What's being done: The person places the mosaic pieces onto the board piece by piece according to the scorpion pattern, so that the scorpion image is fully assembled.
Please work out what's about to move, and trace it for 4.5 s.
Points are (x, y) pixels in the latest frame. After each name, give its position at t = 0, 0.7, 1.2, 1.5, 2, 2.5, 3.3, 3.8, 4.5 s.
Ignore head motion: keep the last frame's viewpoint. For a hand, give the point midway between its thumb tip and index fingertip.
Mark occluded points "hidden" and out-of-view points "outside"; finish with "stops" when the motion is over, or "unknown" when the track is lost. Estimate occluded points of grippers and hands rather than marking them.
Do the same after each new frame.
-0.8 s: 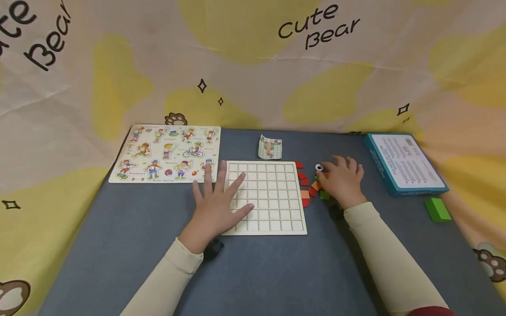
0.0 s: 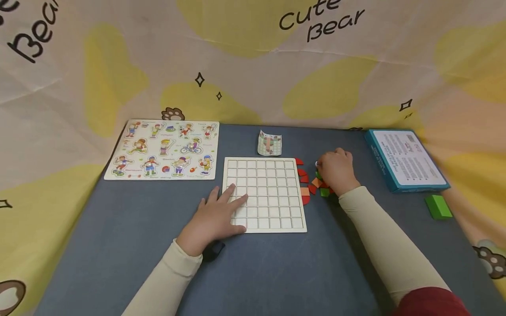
white eye tile: (318, 164) (277, 164) (269, 164) stops
white eye tile: (333, 164) (333, 164) (333, 164) (333, 164) (331, 163) (330, 163) (251, 163) stops
right hand: (317, 167) (273, 166) (268, 167) (270, 166) (327, 158) (327, 167) (249, 167) (248, 166) (278, 149)

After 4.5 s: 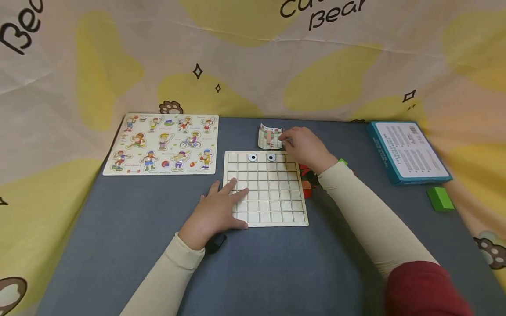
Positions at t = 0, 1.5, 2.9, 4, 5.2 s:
red quarter-circle tile: hidden (303, 159) (241, 156) stops
right hand: (279, 143) (301, 162) (240, 160) (254, 155) (302, 164)

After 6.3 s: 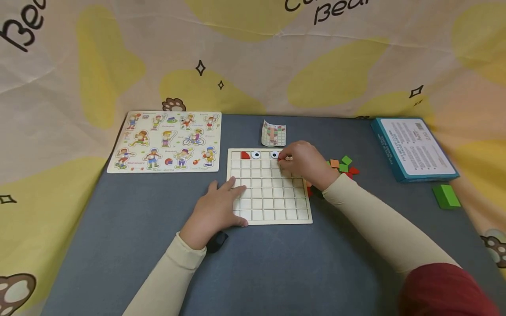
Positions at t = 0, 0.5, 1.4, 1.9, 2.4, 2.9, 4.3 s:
red quarter-circle tile: (310, 170) (310, 170) (310, 170) (310, 170) (310, 170) (310, 169) (285, 156)
right hand: (277, 163) (273, 168) (274, 166) (327, 155) (312, 172) (309, 171) (285, 159)

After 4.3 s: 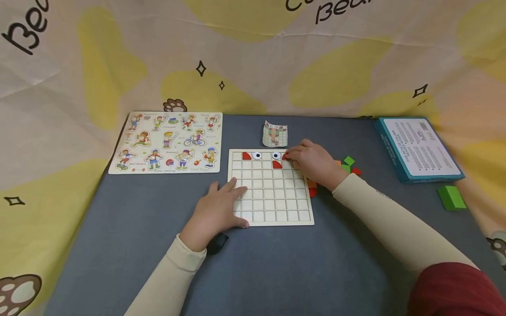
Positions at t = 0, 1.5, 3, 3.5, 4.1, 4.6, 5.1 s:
green square tile: (349, 161) (343, 154) (285, 164) stops
right hand: (287, 160) (339, 159) (283, 169) (287, 169) (307, 161) (357, 173) (351, 171)

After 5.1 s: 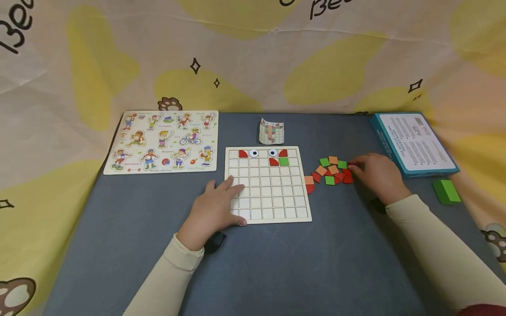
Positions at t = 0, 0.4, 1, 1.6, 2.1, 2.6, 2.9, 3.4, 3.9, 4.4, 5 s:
red quarter-circle tile: (353, 164) (354, 164) (336, 158) (293, 157) stops
green square tile: (342, 164) (342, 164) (342, 164) (342, 164) (342, 164) (342, 161) (342, 160) (349, 156) (295, 146) (256, 158) (253, 159)
right hand: (347, 167) (349, 167) (333, 161) (289, 160) (291, 161) (314, 149) (341, 161) (349, 161) (296, 152) (257, 161) (254, 164)

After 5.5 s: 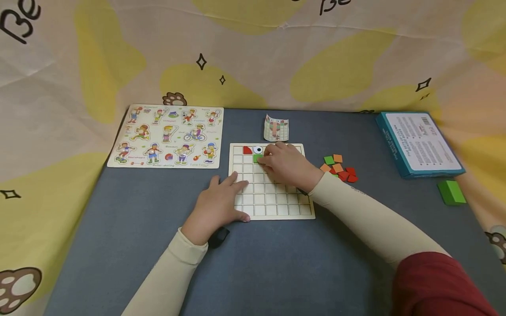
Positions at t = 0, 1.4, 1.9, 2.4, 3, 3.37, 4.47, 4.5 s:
orange square tile: hidden (344, 158) (308, 150) (270, 157) (268, 159) (267, 158) hidden hidden
right hand: (258, 164) (342, 162) (308, 155) (270, 161) (269, 162) (269, 162) (259, 161) (260, 161)

